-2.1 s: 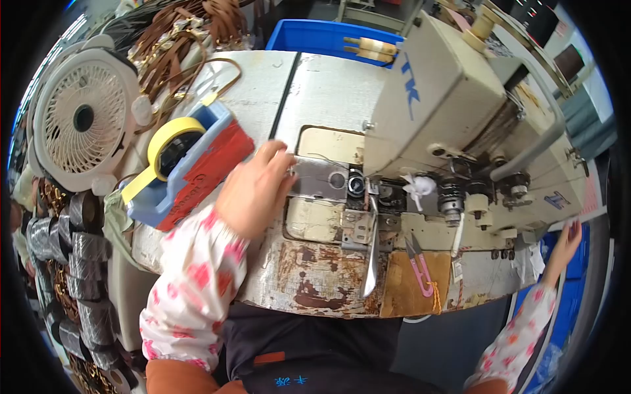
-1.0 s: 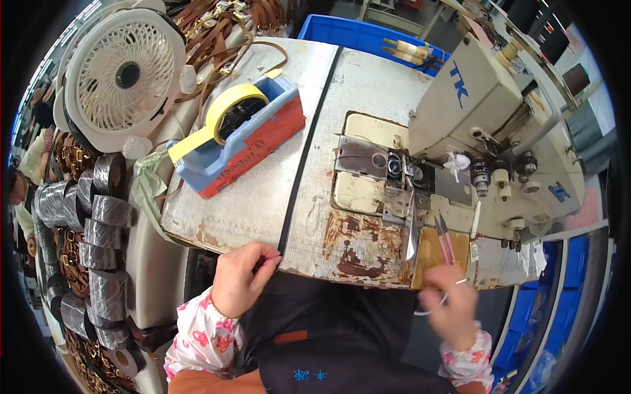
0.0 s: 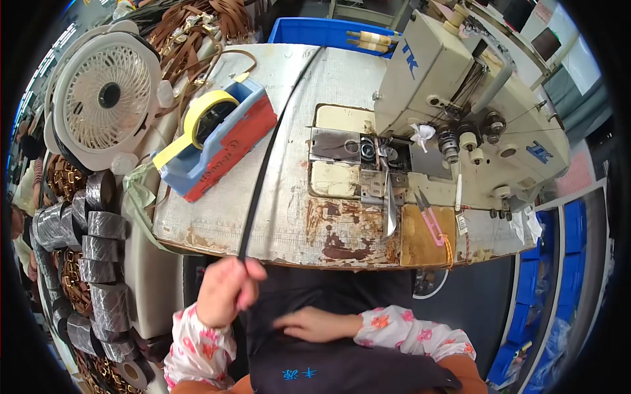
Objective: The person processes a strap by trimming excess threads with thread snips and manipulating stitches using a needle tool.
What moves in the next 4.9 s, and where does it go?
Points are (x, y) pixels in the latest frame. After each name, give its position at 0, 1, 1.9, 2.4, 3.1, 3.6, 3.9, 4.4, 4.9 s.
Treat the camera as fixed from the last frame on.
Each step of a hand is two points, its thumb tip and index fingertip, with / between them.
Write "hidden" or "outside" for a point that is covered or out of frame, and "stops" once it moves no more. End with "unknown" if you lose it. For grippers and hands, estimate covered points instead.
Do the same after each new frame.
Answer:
long black strap: (264, 167) (306, 206) (305, 220) (308, 223) (319, 231) (320, 221) (338, 216) (303, 216) (302, 237)
left hand: (236, 265)/(259, 274) (304, 314)/(308, 315) (294, 273)/(310, 263) (276, 308)/(286, 284) (288, 288)/(302, 277) (286, 312)/(291, 303) (235, 350)/(238, 345) (272, 295)/(288, 290) (233, 340)/(229, 339)
right hand: (287, 330)/(276, 326) (325, 300)/(307, 295) (298, 336)/(292, 336) (312, 285)/(297, 279) (306, 298)/(291, 299) (315, 288)/(296, 283) (331, 248)/(310, 252) (288, 337)/(284, 335) (297, 297)/(286, 307)

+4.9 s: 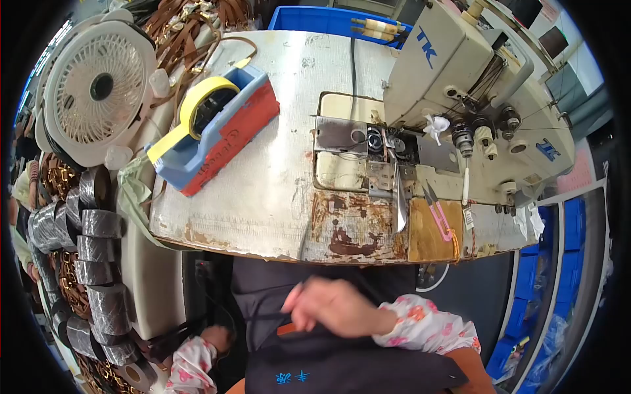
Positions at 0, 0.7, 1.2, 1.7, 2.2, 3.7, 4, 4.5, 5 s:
long black strap: (307, 231) (313, 208) (312, 200) (345, 201) (283, 194) (334, 214) (306, 238) (248, 207) hidden
left hand: (234, 337)/(231, 336) (251, 339)/(250, 340) (302, 249)/(329, 245) (227, 345)/(224, 345) (299, 232)/(321, 234) (229, 355)/(225, 352) (263, 299)/(276, 286) outside unknown
right hand: (304, 298)/(292, 308) (324, 248)/(297, 244) (306, 340)/(302, 340) (362, 231)/(333, 237) (306, 343)/(305, 340) (312, 259)/(292, 270) (275, 345)/(281, 344) (285, 299)/(278, 296) unknown

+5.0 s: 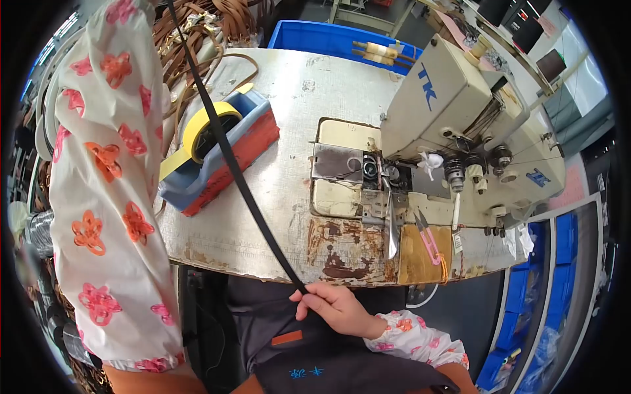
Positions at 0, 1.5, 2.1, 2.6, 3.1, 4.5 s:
long black strap: hidden (255, 193) (274, 230) (300, 285) (316, 310) (319, 300)

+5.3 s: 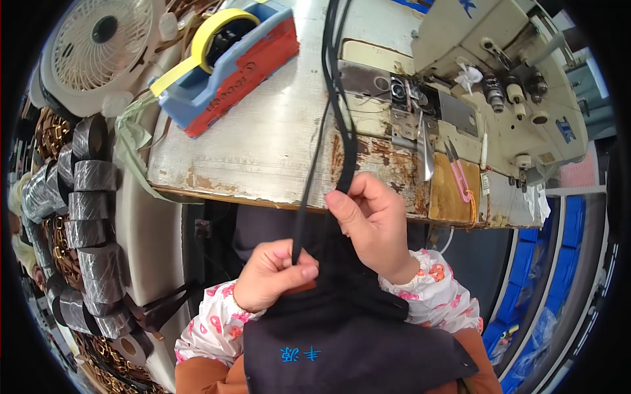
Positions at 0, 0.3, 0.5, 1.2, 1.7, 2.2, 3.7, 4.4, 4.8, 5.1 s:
long black strap: (346, 175) (358, 183) (322, 194) (337, 186) (325, 196) (379, 185) (373, 191) (390, 186) (390, 170) (390, 170)
left hand: (309, 265)/(307, 264) (318, 324)/(312, 320) (336, 301)/(322, 297) (318, 287)/(318, 306) (348, 303)/(350, 316) (338, 309)/(344, 309) (317, 280)/(332, 270) (314, 276)/(318, 252) (310, 283)/(319, 260) (312, 283)/(320, 260)
right hand: (330, 197)/(344, 209) (380, 78)/(378, 105) (324, 31)/(306, 49) (333, 34)/(351, 34) (320, 284)/(316, 278) (386, 193)/(359, 183) (376, 213)/(362, 195) (377, 200)/(362, 184) (384, 175)/(371, 156) (385, 173)/(370, 159)

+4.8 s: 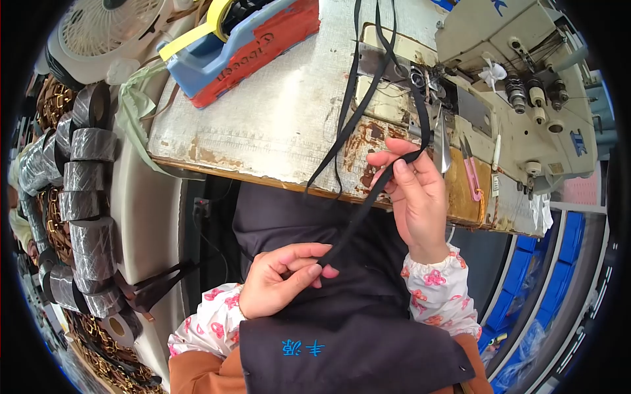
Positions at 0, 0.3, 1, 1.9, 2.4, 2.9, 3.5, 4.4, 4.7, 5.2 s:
long black strap: (409, 158) (409, 157) (401, 160) (356, 169) (355, 175) (371, 178) (368, 179) (342, 180) (342, 180) (337, 181)
pink thread snips: (469, 169) (469, 169) (469, 169) (471, 164) (423, 239) (377, 197) (376, 199) (341, 251) stops
left hand: (314, 271)/(325, 247) (315, 271)/(326, 247) (313, 265)/(326, 240) (321, 255)/(335, 225) (323, 258)/(337, 229) (300, 276)/(315, 255) (306, 278)/(320, 258) (298, 251)/(315, 249) (298, 251)/(315, 250) (304, 254)/(317, 255)
right hand: (403, 161)/(389, 141) (403, 160)/(388, 144) (397, 160)/(385, 146) (476, 178)/(480, 167) (412, 244)/(416, 226) (349, 203)/(347, 208) (347, 210)/(342, 213) (341, 262)/(346, 237) (341, 263)/(345, 239) (336, 262)/(343, 237)

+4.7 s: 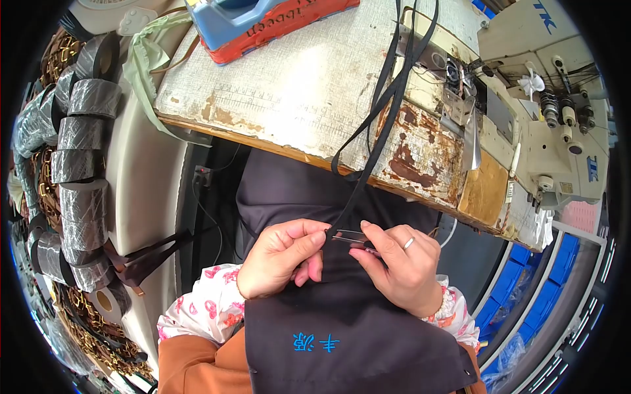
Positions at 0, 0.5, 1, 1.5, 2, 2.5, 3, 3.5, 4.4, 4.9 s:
right hand: (361, 250)/(371, 225) (355, 248)/(367, 222) (356, 247)/(368, 220) (355, 242)/(367, 218) (358, 249)/(368, 223) (351, 245)/(362, 219) (353, 236)/(363, 217) (352, 237)/(361, 216) (360, 240)/(367, 209) (357, 239)/(362, 210)

